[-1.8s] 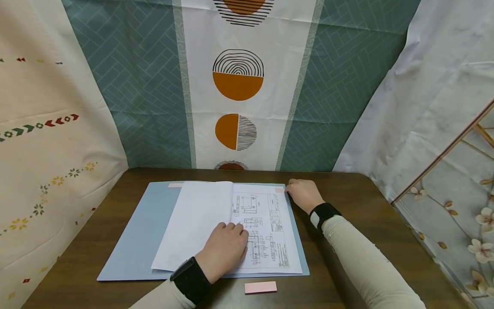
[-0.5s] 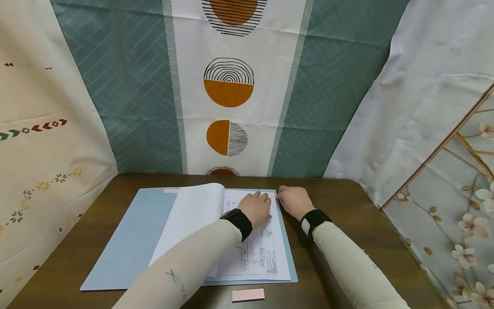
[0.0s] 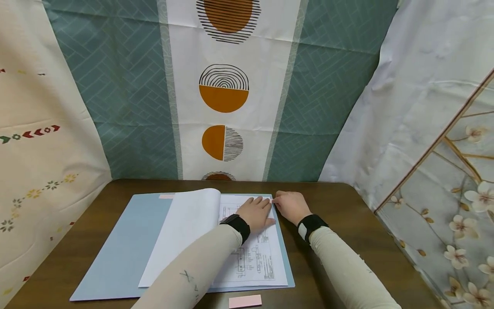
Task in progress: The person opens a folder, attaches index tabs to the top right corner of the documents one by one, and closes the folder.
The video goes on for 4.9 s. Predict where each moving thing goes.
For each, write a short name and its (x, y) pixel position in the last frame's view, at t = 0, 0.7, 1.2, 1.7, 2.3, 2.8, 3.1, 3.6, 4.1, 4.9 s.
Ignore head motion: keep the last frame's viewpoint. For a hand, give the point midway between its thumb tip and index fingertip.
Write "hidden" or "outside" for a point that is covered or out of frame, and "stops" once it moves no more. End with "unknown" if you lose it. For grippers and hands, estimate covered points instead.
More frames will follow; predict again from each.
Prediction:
left hand: (270, 212) (266, 210) (269, 214) (265, 211) (257, 220) (254, 250) (255, 267) (254, 279) (253, 278) (253, 272)
right hand: (272, 203) (272, 203) (272, 204) (273, 204) (272, 204) (275, 218) (275, 229) (279, 248) (284, 264) (287, 272)

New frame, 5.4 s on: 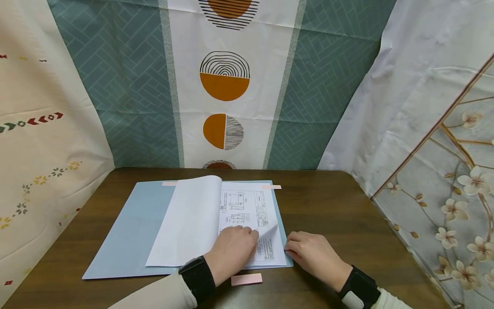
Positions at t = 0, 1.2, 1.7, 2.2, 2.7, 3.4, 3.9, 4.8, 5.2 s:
white technical drawing page: (249, 218) (226, 215) (209, 210) (197, 219) (191, 221) stops
pink index tab: (272, 187) hidden (197, 153) (172, 174) (170, 183) stops
left hand: (251, 243) (219, 216) (192, 232) (174, 248) (171, 261) (177, 248) (223, 237) (238, 257) (240, 275)

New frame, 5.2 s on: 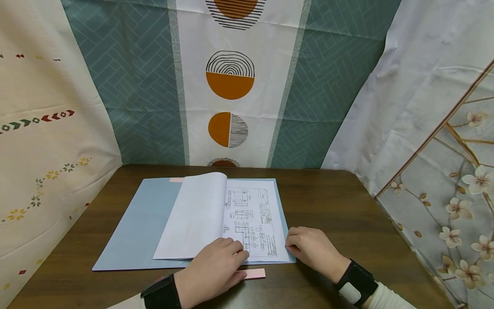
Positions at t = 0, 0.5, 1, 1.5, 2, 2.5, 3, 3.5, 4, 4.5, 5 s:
pad of pink index tabs: (252, 274) (252, 274) (252, 274) (252, 274) (252, 273) (256, 275) (254, 269) (258, 255) (256, 230) (254, 227) (253, 224)
left hand: (243, 269) (244, 279) (241, 282) (241, 281) (241, 277) (243, 274) (242, 275) (248, 257) (247, 234) (246, 230) (245, 227)

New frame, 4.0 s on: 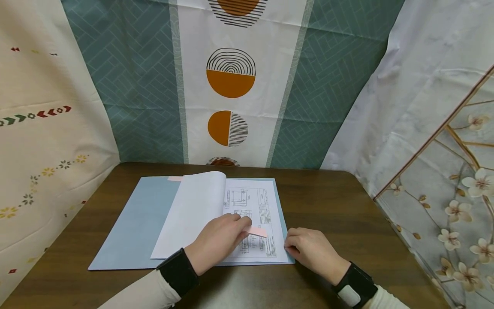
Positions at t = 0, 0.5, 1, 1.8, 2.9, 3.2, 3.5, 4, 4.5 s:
right hand: (284, 251) (284, 251) (282, 248) (258, 229) (258, 229) (260, 228) (259, 228) (259, 223) (260, 219)

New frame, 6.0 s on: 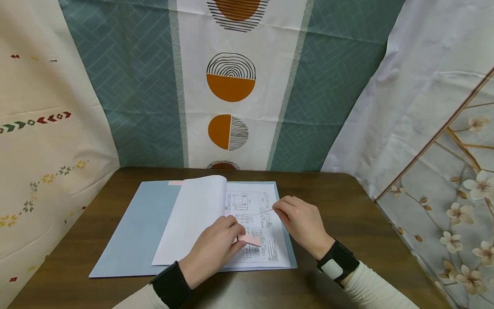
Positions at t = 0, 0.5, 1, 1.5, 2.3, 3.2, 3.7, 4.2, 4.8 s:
pad of pink index tabs: (249, 239) (256, 272) (254, 282) (253, 283) stops
pink index tab: (267, 210) (267, 213) (266, 214) (267, 215) (269, 214) (272, 205) (273, 200) (272, 192) (271, 186)
left hand: (242, 244) (249, 274) (245, 287) (241, 290) (239, 243) stops
right hand: (272, 213) (273, 215) (272, 216) (272, 217) (275, 217) (278, 208) (280, 201) (279, 192) (277, 186)

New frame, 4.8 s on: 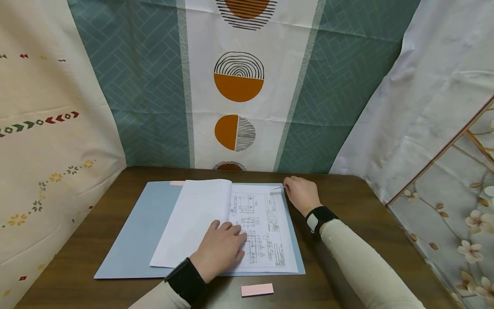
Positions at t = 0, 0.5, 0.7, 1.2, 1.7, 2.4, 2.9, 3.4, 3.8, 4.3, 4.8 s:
left hand: (242, 247) (243, 246) (243, 246) (243, 245) (243, 246) (242, 247) (254, 222) (271, 206) (277, 206) (279, 205) (275, 202)

